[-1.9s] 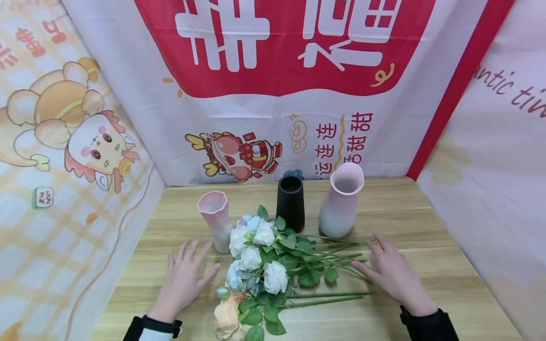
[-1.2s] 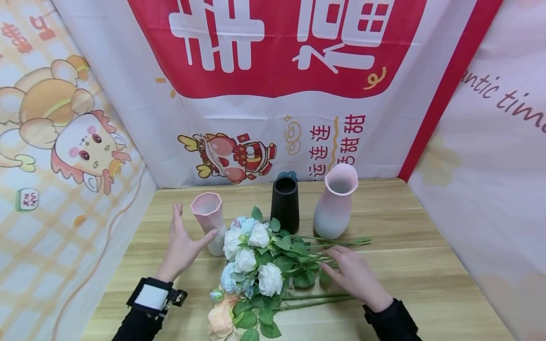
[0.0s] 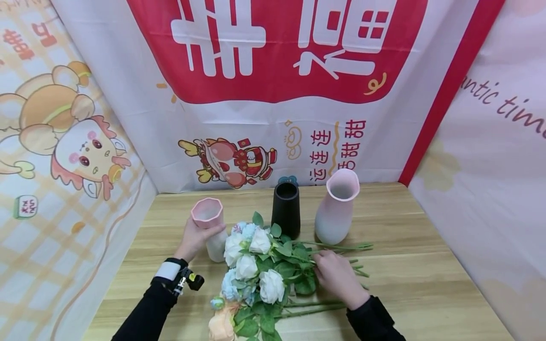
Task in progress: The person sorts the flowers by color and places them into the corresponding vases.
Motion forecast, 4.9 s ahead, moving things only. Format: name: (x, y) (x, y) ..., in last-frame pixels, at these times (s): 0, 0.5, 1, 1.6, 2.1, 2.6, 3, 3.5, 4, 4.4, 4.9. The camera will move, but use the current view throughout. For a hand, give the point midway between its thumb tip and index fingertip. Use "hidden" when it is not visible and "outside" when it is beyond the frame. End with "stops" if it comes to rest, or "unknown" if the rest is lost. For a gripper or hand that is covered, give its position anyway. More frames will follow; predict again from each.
white rose: (260, 242) (260, 242) (259, 243) (260, 246) (267, 224) (290, 201) (307, 194) (348, 179) (404, 165) (412, 159) (403, 141)
right hand: (311, 264) (310, 266) (316, 266) (319, 261) (314, 254) (319, 245) (325, 241) (335, 237) (342, 224) (337, 213) (325, 188)

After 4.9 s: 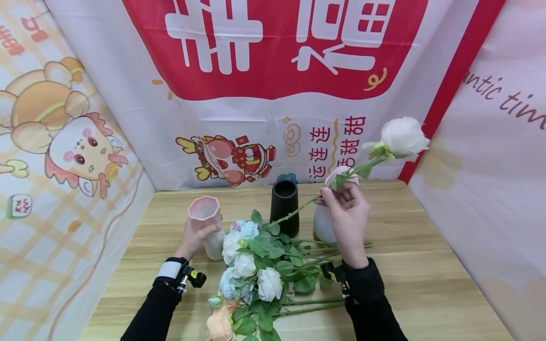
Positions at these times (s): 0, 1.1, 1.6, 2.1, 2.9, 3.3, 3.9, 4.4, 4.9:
white rose: (403, 138) (364, 153) (325, 151) (281, 156) (222, 170) (215, 181) (200, 191) stops
right hand: (322, 187) (285, 182) (253, 184) (228, 194) (209, 210) (210, 210) (239, 227) (269, 231) (290, 237)

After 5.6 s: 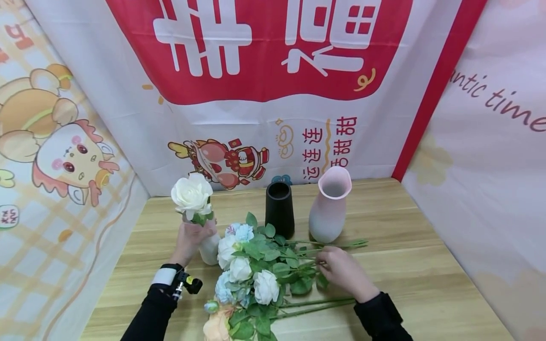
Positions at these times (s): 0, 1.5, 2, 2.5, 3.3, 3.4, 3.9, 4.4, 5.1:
white rose: (265, 286) (265, 292) (257, 283) (250, 266) (259, 257) (261, 253) (273, 229) (315, 194) (361, 179)
right hand: (312, 265) (315, 273) (308, 268) (305, 262) (310, 258) (311, 257) (317, 250) (319, 243) (321, 236)

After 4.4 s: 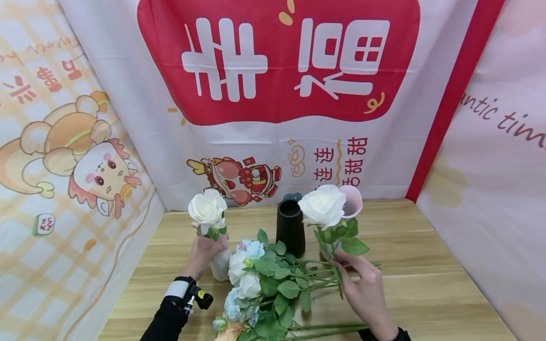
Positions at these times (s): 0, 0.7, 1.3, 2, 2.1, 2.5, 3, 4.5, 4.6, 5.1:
white rose: (322, 206) (366, 193) (379, 187) (389, 203) (389, 204) (379, 210) (366, 210) (288, 203) (281, 202) (275, 193)
right hand: (330, 259) (331, 251) (325, 241) (322, 234) (322, 231) (311, 228) (298, 226) (240, 216) (237, 218) (232, 217)

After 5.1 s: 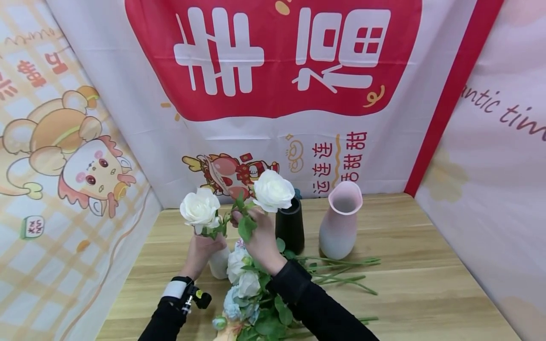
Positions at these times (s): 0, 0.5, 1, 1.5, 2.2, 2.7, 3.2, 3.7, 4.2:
white rose: (273, 190) (238, 183) (237, 174) (222, 188) (228, 201) stops
right hand: (229, 216) (221, 212) (225, 210) (220, 217) (216, 217) (242, 240) (278, 261) (301, 271) (293, 275)

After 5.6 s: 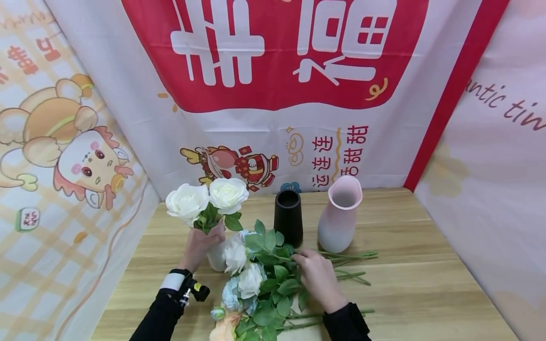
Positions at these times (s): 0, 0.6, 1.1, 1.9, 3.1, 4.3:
white rose: (234, 254) (237, 245) (238, 235) (252, 211) (398, 199) (419, 210)
right hand: (294, 259) (297, 252) (297, 254) (302, 246) (327, 236) (321, 229)

